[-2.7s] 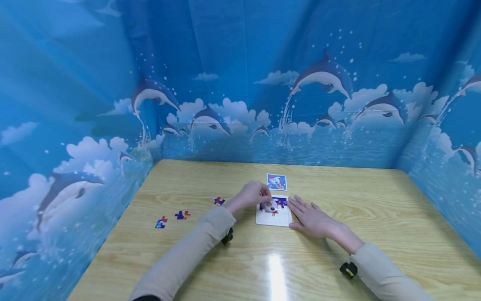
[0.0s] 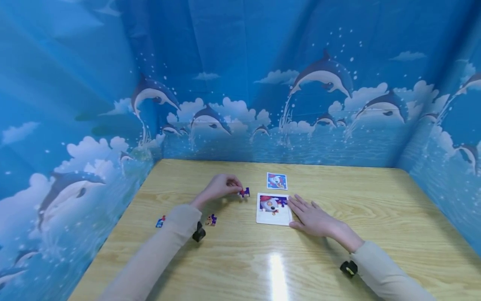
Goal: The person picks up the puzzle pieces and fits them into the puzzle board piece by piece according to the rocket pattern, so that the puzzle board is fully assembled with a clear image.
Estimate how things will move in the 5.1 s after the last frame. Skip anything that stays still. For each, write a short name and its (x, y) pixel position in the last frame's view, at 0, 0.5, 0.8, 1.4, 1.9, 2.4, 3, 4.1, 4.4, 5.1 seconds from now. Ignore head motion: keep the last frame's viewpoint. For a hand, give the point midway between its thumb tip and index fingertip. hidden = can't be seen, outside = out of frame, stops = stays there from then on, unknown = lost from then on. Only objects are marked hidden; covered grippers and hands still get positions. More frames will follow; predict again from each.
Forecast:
purple and red edge puzzle piece: (244, 193) (269, 196) (279, 201) (284, 207) stops
left hand: (241, 190) (266, 194) (276, 200) (281, 206) (281, 207) (280, 206) (280, 205) (222, 177) (200, 184) (167, 212)

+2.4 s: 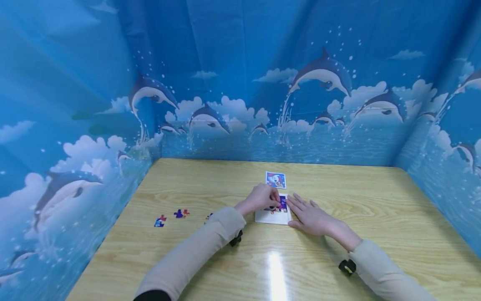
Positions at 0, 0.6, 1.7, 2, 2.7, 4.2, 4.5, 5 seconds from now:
blue and red corner puzzle piece: (160, 222) (160, 222) (160, 222) (160, 222) (160, 222) (193, 200) (208, 195) (231, 194)
left hand: (279, 205) (279, 204) (221, 176) (199, 184) (166, 212) (191, 195) (207, 190) (232, 189)

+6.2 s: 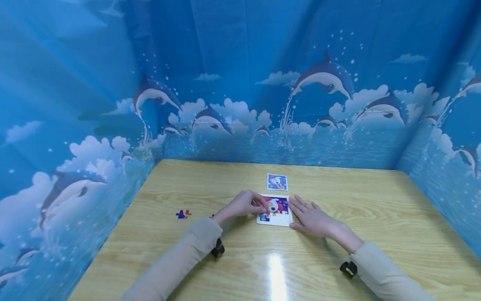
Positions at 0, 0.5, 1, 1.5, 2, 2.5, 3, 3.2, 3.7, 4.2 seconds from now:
left hand: (266, 211) (265, 213) (265, 212) (264, 209) (264, 208) (265, 211) (259, 195) (245, 184) (205, 187) (183, 206)

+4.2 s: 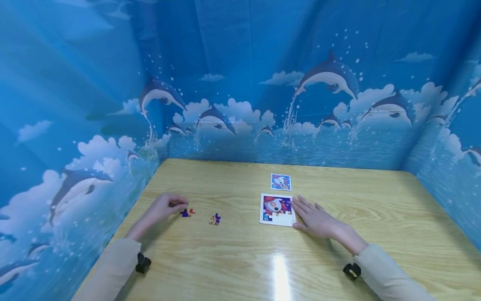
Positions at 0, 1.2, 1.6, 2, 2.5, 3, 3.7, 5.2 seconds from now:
purple puzzle piece with red-orange end: (187, 213) (204, 206) (223, 201) (246, 199) (270, 203) (278, 214) (277, 216) (277, 218)
left hand: (187, 205) (200, 202) (219, 198) (243, 195) (266, 199) (276, 210) (275, 215) (227, 203)

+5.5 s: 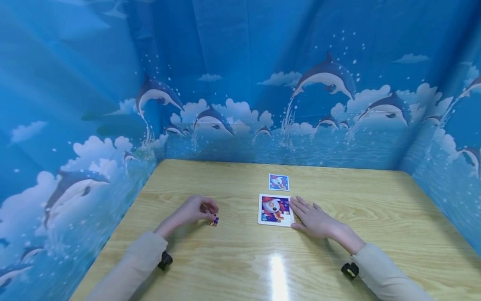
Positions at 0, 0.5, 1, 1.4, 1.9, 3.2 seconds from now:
orange and purple corner puzzle piece: (213, 220) (213, 219) (231, 213) (256, 202) (280, 213) (285, 218)
left hand: (216, 215) (214, 219) (232, 206) (257, 198) (283, 207) (286, 215)

